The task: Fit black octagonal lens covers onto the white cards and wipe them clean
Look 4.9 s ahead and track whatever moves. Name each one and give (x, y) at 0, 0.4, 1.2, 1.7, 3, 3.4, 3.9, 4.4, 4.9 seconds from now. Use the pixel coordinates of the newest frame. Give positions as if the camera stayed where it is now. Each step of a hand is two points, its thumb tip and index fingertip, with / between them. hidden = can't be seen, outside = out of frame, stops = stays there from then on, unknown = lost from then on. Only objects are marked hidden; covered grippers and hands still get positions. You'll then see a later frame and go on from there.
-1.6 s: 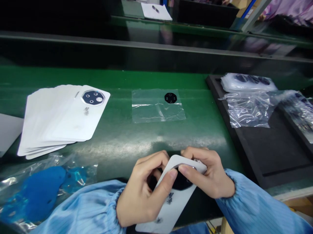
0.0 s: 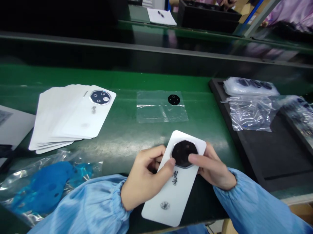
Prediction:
white card with black lens cover fitted: (175, 178) (176, 184) (177, 139) (159, 144) (184, 69) stops
white card with camera holes: (92, 112) (92, 112) (92, 112) (92, 112) (88, 111) (79, 94) (174, 171) (175, 175) (171, 174)
small white wiping cloth: hidden hidden hidden (191, 148) (191, 143) (191, 143) (189, 145) (183, 150) (185, 143)
blue protective film: (100, 97) (100, 97) (100, 97) (100, 97) (98, 95) (89, 74) (163, 137) (165, 140) (167, 137)
left hand: (175, 161)/(168, 172) (177, 160)/(169, 170) (184, 156)/(178, 156) (158, 122)/(158, 119) (90, 95)/(84, 89) (83, 73)/(80, 69) (160, 150)/(160, 126) (169, 135)/(166, 132) (167, 132)/(164, 130)
right hand: (186, 157)/(183, 160) (179, 163)/(180, 166) unknown

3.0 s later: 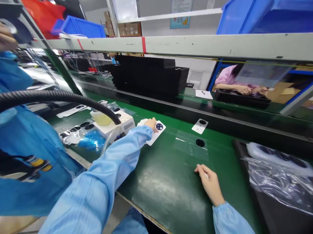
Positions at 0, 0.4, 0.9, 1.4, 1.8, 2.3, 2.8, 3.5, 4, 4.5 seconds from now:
white card with camera holes: (155, 133) (159, 125) (190, 180) (189, 185) (187, 186) (186, 189) (192, 188) (182, 188) (164, 178) (164, 178)
small white wiping cloth: (205, 174) (205, 175) (204, 177) (198, 180) (201, 177) (201, 177) (199, 177) (196, 177) hidden hidden
blue protective film: (159, 127) (162, 118) (186, 163) (186, 168) (188, 168) (191, 170) (189, 171) (112, 161) hidden hidden
left hand: (157, 126)/(156, 123) (162, 118)/(160, 116) (182, 170)/(187, 154) (191, 164)/(189, 162) (189, 162)/(188, 161) (188, 165)/(190, 160) (186, 177)/(189, 179) (117, 166)/(119, 160) (120, 169)/(124, 158) (130, 168)/(133, 158)
right hand: (197, 166)/(196, 174) (197, 167)/(196, 175) (193, 172)/(197, 161) (189, 180)/(192, 164) (190, 175)/(193, 161) (189, 174)/(193, 161) (189, 178)/(192, 161) (186, 173)/(190, 161) unknown

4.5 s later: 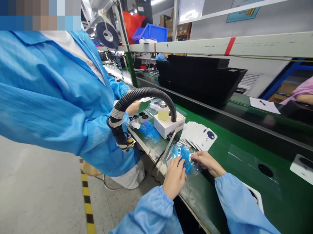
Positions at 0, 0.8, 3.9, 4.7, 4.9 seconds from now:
white card with camera holes: (254, 198) (254, 198) (168, 209) (281, 215) (277, 212)
small white wiping cloth: hidden (252, 183) (291, 213) (276, 213) (273, 212)
left hand: (184, 169)/(186, 160) (185, 166)/(189, 162) (157, 175)/(149, 164) (257, 202)/(254, 188) (256, 202)/(254, 188)
right hand: (189, 156)/(195, 160) (237, 173)/(234, 170) (288, 205)/(283, 198) (268, 204)/(266, 202) (265, 204)/(263, 202)

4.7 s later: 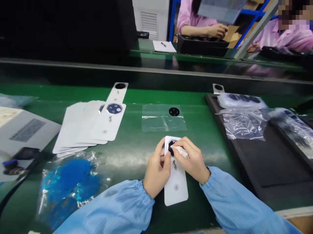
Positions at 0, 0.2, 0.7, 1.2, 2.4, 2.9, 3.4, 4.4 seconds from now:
right hand: (176, 148)/(174, 149) (175, 149)/(172, 150) (175, 152)/(172, 152) (175, 151)/(173, 153) (175, 153)/(176, 155) (181, 150)/(181, 152) (177, 154)/(175, 155) (179, 154)/(177, 156)

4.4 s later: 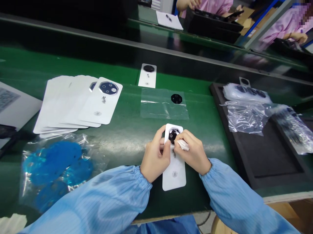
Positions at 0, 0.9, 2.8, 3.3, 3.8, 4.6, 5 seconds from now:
white card with camera holes: (174, 158) (175, 158) hidden hidden (174, 144) (173, 152) (172, 151)
small white wiping cloth: (182, 144) (183, 146) hidden hidden (191, 133) (178, 144) (180, 143)

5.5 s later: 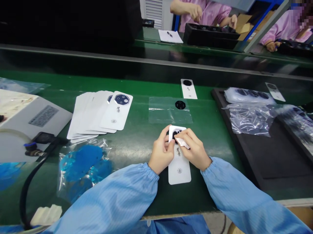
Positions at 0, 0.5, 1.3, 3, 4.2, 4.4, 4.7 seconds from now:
small white wiping cloth: (182, 142) (206, 130) (190, 107) hidden (208, 118) (206, 121) (200, 125)
black octagonal lens cover: (180, 105) (180, 105) (182, 105) hidden (166, 127) (162, 138) (162, 145)
left hand: (177, 141)/(172, 126) (180, 140)/(171, 125) (185, 102)/(181, 98) unknown
right hand: (182, 143)/(174, 139) (202, 127)/(200, 126) (185, 104)/(186, 99) (188, 110)/(189, 104) (206, 114)/(203, 109) (205, 120)/(200, 114) (199, 124)/(193, 119)

